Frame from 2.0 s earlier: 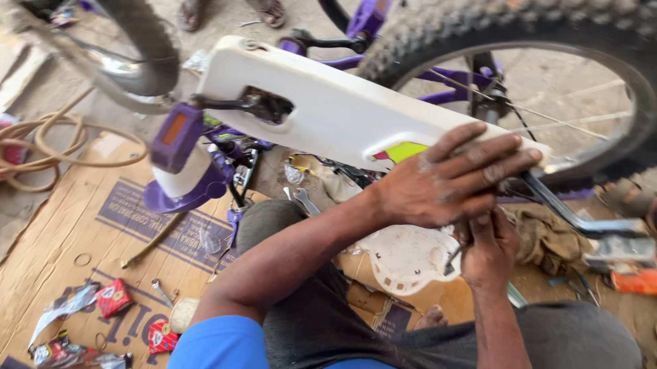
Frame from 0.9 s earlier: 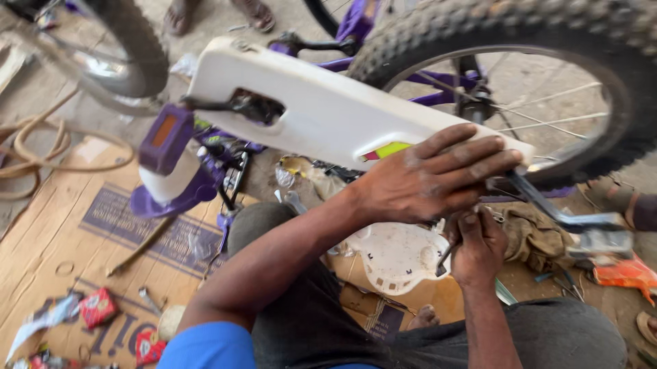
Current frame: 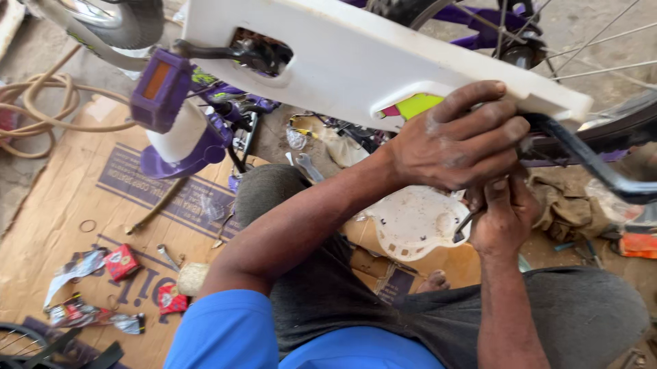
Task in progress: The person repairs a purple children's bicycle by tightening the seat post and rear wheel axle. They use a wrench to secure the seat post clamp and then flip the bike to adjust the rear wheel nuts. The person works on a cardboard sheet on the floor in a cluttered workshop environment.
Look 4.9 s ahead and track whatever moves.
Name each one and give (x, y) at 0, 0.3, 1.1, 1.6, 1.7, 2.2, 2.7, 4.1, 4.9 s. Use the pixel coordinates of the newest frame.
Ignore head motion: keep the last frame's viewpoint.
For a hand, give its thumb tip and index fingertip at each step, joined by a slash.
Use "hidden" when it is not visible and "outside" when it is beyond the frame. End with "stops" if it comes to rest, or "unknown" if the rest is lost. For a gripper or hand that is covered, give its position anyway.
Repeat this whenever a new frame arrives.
silver ring wrench: (467, 219) (464, 217) (472, 212) (463, 213) (464, 220) (463, 218) (418, 241) hidden hidden
bent black metal bracket with wrapped end: (616, 184) (616, 184) (616, 184) (616, 184) (616, 184) (616, 184) (616, 184) (589, 178) (605, 173)
left hand: (506, 159)/(519, 144) (503, 160)/(510, 153) (482, 170)/(496, 153) (480, 157)/(488, 147) (492, 161)/(490, 150) (492, 168)/(494, 158) (489, 190)/(487, 161) outside outside/(644, 186)
right hand: (499, 177)/(485, 177) (491, 180)/(476, 180) (485, 182)/(469, 182) (483, 182)/(471, 187) (485, 180)/(474, 187) (485, 183)/(473, 177) (490, 193)/(468, 186) (536, 210)/(513, 176) (511, 182)/(491, 163)

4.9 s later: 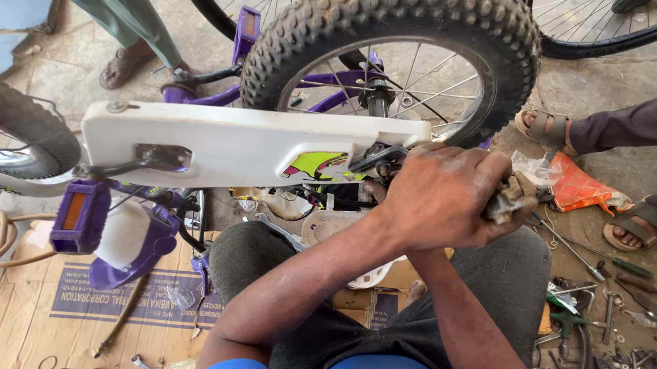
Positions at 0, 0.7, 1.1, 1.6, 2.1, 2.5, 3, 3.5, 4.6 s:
silver ring wrench: hidden hidden (397, 232) (402, 219) (407, 205) (404, 234) hidden hidden (410, 243)
bent black metal bracket with wrapped end: (452, 176) (451, 179) (440, 134) (428, 187) (340, 156) (323, 151) (415, 277) (382, 254) hidden
left hand: (530, 219)/(492, 175) (452, 212)/(474, 155) (485, 161)/(467, 155) (506, 203)/(489, 181) (383, 163)/(370, 150) (342, 153)/(345, 138) (442, 270)/(436, 249) (405, 268)/(409, 260) (408, 202)/(399, 196)
right hand: (427, 192)/(410, 179) (392, 195)/(397, 183) (391, 186)/(398, 179) (379, 193)/(388, 184) (375, 195)/(381, 183) (337, 216)/(339, 195) (439, 207)/(447, 225) (402, 250)/(380, 240) (403, 222)/(408, 228)

